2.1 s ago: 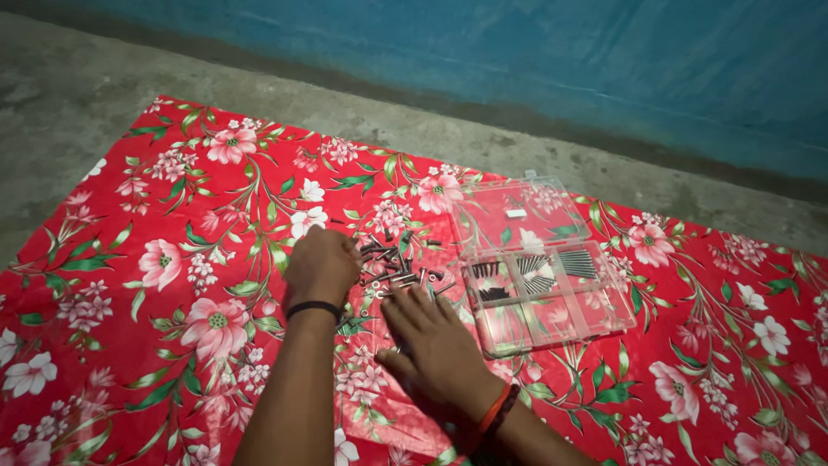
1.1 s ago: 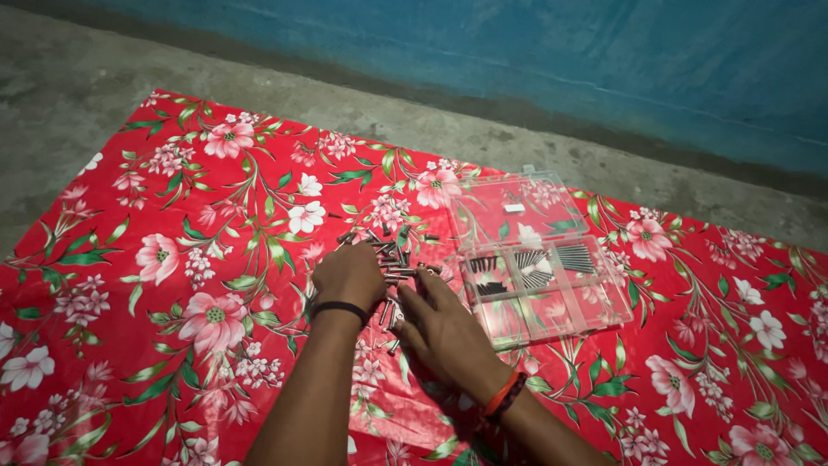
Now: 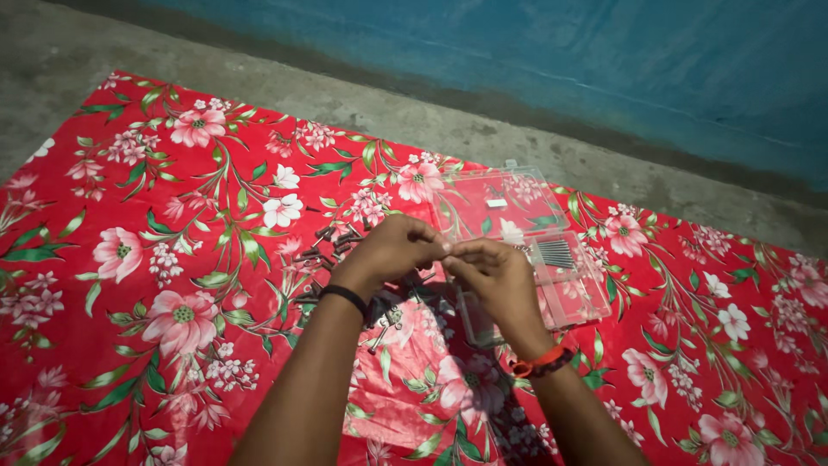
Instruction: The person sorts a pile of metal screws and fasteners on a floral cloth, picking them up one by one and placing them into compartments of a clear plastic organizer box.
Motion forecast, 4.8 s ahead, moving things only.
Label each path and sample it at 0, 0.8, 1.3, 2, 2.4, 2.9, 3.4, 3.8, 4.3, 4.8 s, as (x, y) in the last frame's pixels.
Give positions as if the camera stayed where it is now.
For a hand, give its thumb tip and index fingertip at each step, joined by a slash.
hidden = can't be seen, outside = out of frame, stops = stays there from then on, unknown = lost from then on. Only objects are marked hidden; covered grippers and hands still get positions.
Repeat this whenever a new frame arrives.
small black screw: (446, 252) (481, 254) (470, 252) hidden hidden hidden hidden hidden hidden hidden
left hand: (447, 250)/(444, 253) (477, 259)/(473, 247) (460, 262)/(457, 246) (462, 263)/(456, 246) (462, 265)/(457, 247) (463, 264)/(457, 247) (464, 263)/(456, 248) (462, 264)/(458, 247) (451, 252)/(450, 235) (349, 217)/(344, 218)
right hand: (451, 264)/(451, 256) (496, 267)/(502, 266) (489, 266)/(503, 263) (487, 269)/(495, 258) (488, 267)/(492, 259) (490, 262)/(495, 251) (484, 260)/(493, 254) (483, 259)/(492, 252) (483, 259)/(491, 254) (461, 253)/(464, 248)

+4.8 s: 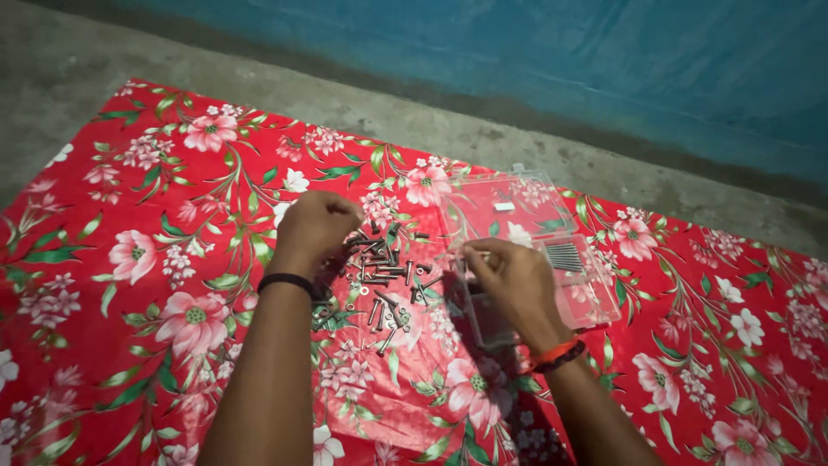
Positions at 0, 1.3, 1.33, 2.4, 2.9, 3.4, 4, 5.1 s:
pile of metal screws and fasteners: (375, 280) (375, 280) (375, 280) (375, 280) (375, 280) (375, 280) (365, 261) (350, 277)
left hand: (358, 219)/(353, 220) (323, 274)/(315, 266) (324, 272)/(316, 263) (336, 250)/(341, 249) (338, 248)/(340, 245) (357, 242)/(356, 240) (353, 233)/(350, 234) (353, 233)/(354, 241)
right hand: (469, 254)/(472, 249) (394, 296)/(396, 258) (394, 295)/(396, 258) (391, 287)/(402, 247) (395, 283)/(409, 246) (383, 295)/(398, 253) (394, 282)/(410, 234) (360, 281)/(362, 240)

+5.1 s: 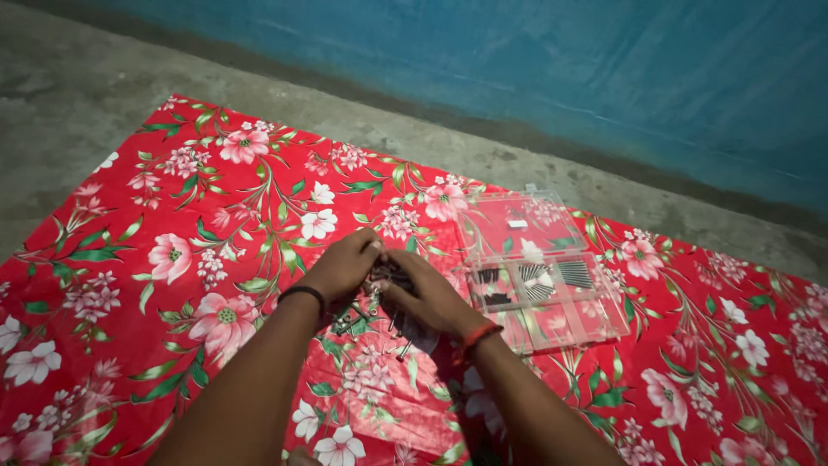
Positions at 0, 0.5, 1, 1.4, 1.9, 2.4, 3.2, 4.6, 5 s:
small black screw: hidden hidden hidden (410, 275) (478, 273) (490, 268) (506, 256) (492, 264) hidden
left hand: (378, 247)/(379, 255) (365, 264)/(358, 259) (363, 282)/(359, 285) (407, 273)/(407, 278) (478, 279)/(474, 265) (487, 277)/(486, 266) (495, 276)/(498, 249) (480, 277)/(482, 263) (479, 280)/(481, 263)
right hand: (385, 292)/(386, 254) (376, 348)/(406, 283) (384, 341)/(418, 274) (407, 304)/(423, 262) (492, 282)/(482, 266) (498, 272)/(493, 260) (517, 259)/(515, 251) (513, 276)/(508, 267) (516, 275)/(515, 265)

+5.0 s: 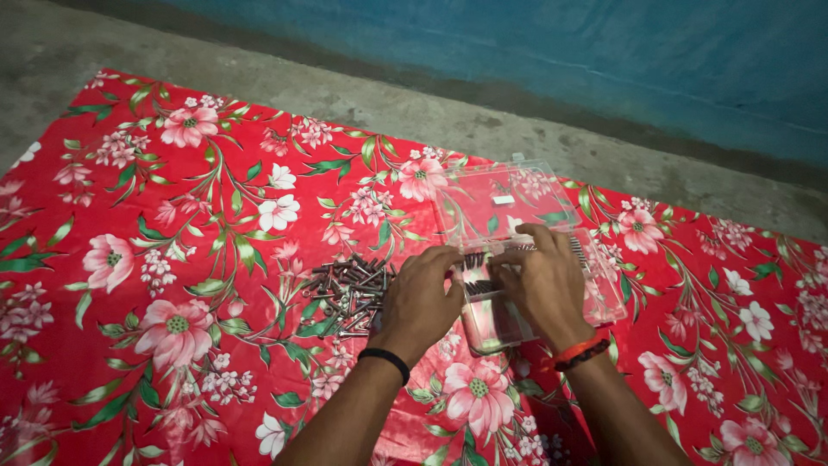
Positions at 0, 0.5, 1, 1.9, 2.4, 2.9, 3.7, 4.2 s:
pile of metal screws and fasteners: (349, 294) (349, 294) (349, 294) (349, 294) (349, 294) (349, 294) (362, 304) (355, 312)
left hand: (456, 280)/(458, 260) (458, 278)/(460, 260) (456, 283)/(459, 260) (456, 285)/(459, 260) (438, 264)/(441, 244) (350, 266)/(344, 250) (348, 270)/(348, 264) (351, 274)/(347, 263)
right hand: (498, 270)/(496, 259) (497, 268)/(497, 258) (498, 269)/(497, 254) (493, 267)/(495, 256) (493, 262)/(497, 253) (415, 297)/(442, 244) (345, 327)/(378, 268) (375, 308)/(393, 268)

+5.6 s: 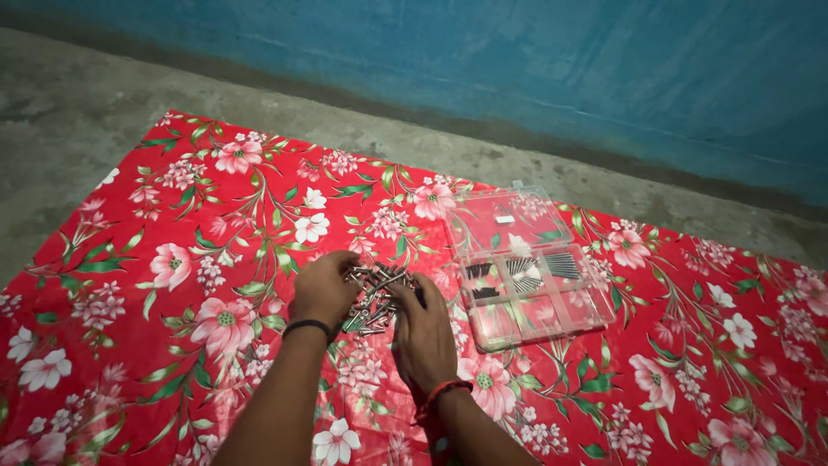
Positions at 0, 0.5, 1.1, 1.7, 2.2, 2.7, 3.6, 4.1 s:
small black screw: hidden hidden hidden hidden (444, 252) (479, 250) (488, 270) hidden
pile of metal screws and fasteners: (374, 295) (390, 286) (378, 292) stops
left hand: (363, 282)/(357, 257) (369, 272)/(367, 269) (370, 266)/(366, 260) (418, 267)/(415, 262) (440, 248)/(437, 244) (474, 250)/(471, 245) (478, 263)/(473, 252) (474, 260)/(473, 249)
right hand: (402, 308)/(396, 290) (401, 302)/(401, 285) (400, 304)/(402, 286) (409, 295)/(418, 275) (450, 258)/(452, 251) (485, 259)/(481, 245) (495, 277)/(503, 274) (496, 280)/(506, 277)

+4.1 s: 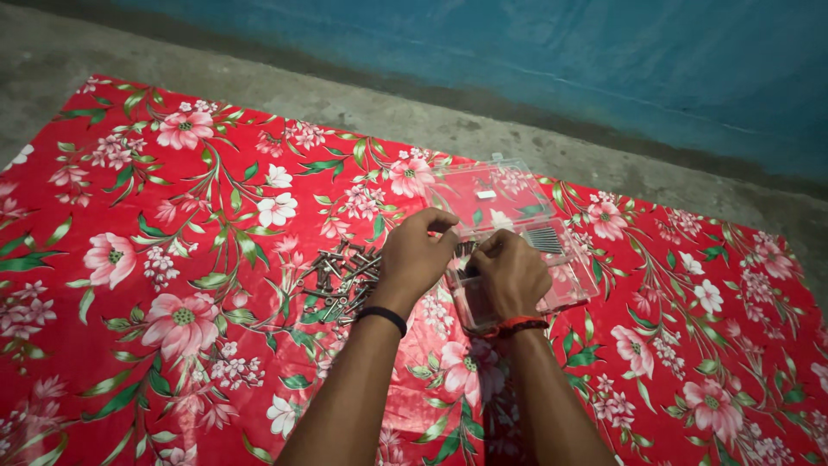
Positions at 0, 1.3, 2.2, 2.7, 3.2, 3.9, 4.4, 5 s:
left hand: (454, 235)/(453, 223) (391, 196)/(391, 189) (312, 252)/(312, 241) (310, 246)/(303, 240) (315, 257)/(303, 240) (303, 249)/(303, 236) (317, 256)/(324, 255) (309, 240)/(308, 242)
right hand: (476, 255)/(486, 252) (481, 258)/(488, 249) (370, 307)/(361, 275) (385, 289)/(385, 266) (387, 290)/(374, 282) (392, 285)/(380, 261) (385, 288)/(376, 274) (385, 291)/(380, 276)

